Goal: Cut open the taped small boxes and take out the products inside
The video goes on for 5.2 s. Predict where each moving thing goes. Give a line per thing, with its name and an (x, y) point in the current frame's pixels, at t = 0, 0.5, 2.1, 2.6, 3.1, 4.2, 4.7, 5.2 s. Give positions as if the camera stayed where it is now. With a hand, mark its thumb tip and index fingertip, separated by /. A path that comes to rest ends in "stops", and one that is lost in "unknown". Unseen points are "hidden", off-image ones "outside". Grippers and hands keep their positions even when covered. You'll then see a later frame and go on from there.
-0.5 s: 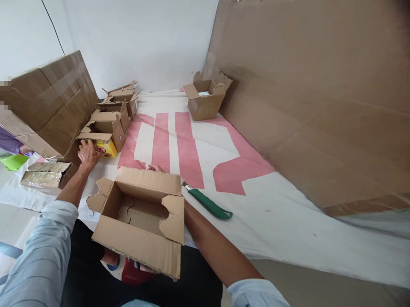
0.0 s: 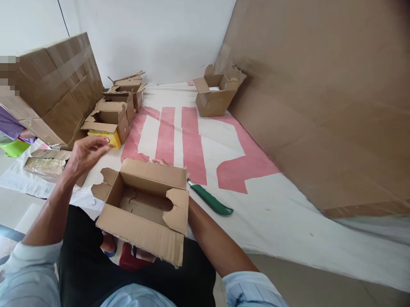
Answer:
empty small cardboard box: hidden (138, 175) hidden hidden (103, 143) (93, 152) stops
taped small cardboard box: (54, 167) (54, 167) (54, 167) (54, 167) (54, 167) (57, 173) stops
left hand: (111, 151)/(109, 149) (123, 192)/(127, 195) unknown

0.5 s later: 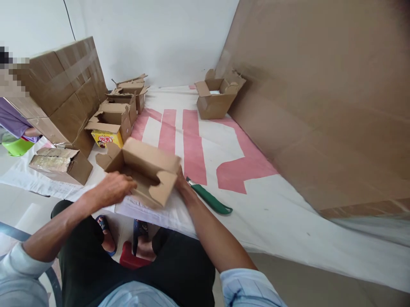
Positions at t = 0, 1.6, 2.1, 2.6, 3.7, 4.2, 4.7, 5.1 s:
empty small cardboard box: (141, 173) hidden hidden (106, 142) (97, 151) stops
taped small cardboard box: (61, 165) (61, 165) (61, 165) (61, 165) (62, 170) (61, 169) (60, 172) (62, 173)
right hand: (159, 161)/(158, 164) (155, 164)/(156, 167) (154, 165)/(155, 167) (154, 167)/(155, 168) (161, 189)/(160, 188) (162, 191)/(159, 191) stops

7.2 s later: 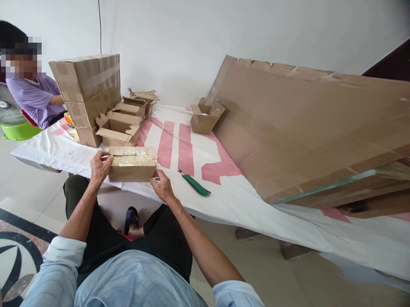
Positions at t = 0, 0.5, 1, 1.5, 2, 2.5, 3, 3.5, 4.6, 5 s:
green utility knife: (195, 184) (195, 184) (195, 184) (195, 184) (196, 180) (175, 162) (158, 156) (159, 156) (159, 158) (162, 158)
right hand: (149, 178)/(149, 170) (149, 178)/(149, 170) (149, 179)/(148, 169) (178, 183)/(177, 179) (193, 183)/(194, 180) (173, 163)/(171, 168) (150, 160)/(155, 161) (150, 162)/(155, 163) (151, 161)/(156, 163) (153, 163)/(158, 164)

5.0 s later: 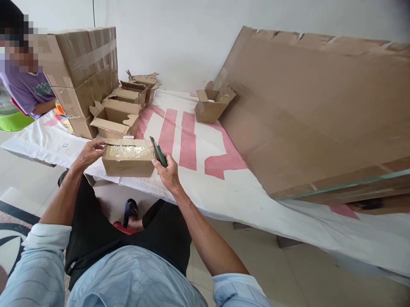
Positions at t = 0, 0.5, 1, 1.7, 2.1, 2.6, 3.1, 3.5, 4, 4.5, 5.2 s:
taped small cardboard box: (128, 158) (132, 157) (133, 157) (136, 158) (136, 158) (138, 157) (140, 156) (141, 155) (139, 157) (139, 156) (136, 155)
green utility knife: (160, 153) (164, 155) (166, 150) (145, 143) (150, 142) (156, 141) (197, 134) (192, 155) (148, 144) (180, 141) (185, 168)
left hand: (112, 151)/(111, 148) (118, 153)/(117, 149) (118, 158)/(117, 150) (118, 161)/(121, 150) (117, 162)/(122, 151) (113, 160)/(120, 151) unknown
right hand: (151, 158)/(156, 158) (156, 160)/(159, 159) (164, 155)/(164, 154) (148, 149)/(142, 150) unknown

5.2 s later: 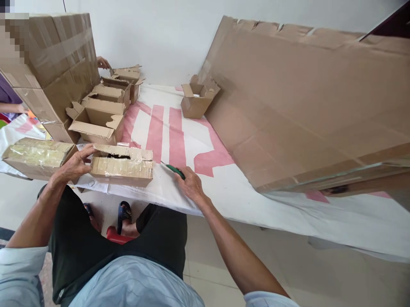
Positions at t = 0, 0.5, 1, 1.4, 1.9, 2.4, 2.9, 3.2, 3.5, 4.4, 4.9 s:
green utility knife: (174, 171) (155, 154) (172, 152) (181, 165) (186, 180) stops
left hand: (102, 167)/(105, 152) (95, 170)/(106, 152) (91, 169)/(107, 147) (99, 166)/(105, 143) (106, 152)/(108, 141) (90, 164)/(97, 159) (93, 194)/(95, 190) (93, 193)/(96, 191) (91, 188)/(93, 192) (46, 138)/(38, 138) (28, 128)/(28, 135)
right hand: (174, 172)/(173, 171) (154, 156)/(150, 158) (164, 153)/(171, 156) (182, 167)/(179, 165) (155, 187)/(153, 182) (108, 191)/(104, 188) (151, 184)/(149, 184) (156, 181)/(154, 183) (156, 178)/(154, 180) unknown

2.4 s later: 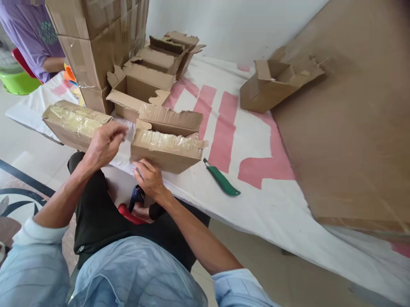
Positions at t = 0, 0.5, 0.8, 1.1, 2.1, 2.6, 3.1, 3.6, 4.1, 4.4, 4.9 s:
taped small cardboard box: (168, 145) (168, 145) (168, 145) (168, 145) (168, 145) (168, 145) (164, 143) (167, 141) (162, 140) (159, 138) (160, 141)
left hand: (122, 138)/(129, 134) (116, 168)/(118, 165) (117, 168)/(119, 167) (117, 163)/(118, 167) (76, 100)/(69, 99) (62, 84)/(62, 93) (138, 129)/(136, 133) (140, 155)/(137, 159) (155, 144)/(138, 146) (136, 130)/(132, 127) (144, 137)/(139, 120)
right hand: (133, 169)/(129, 166) (185, 174)/(180, 173) (189, 172)/(185, 173) (190, 169)/(185, 170) unknown

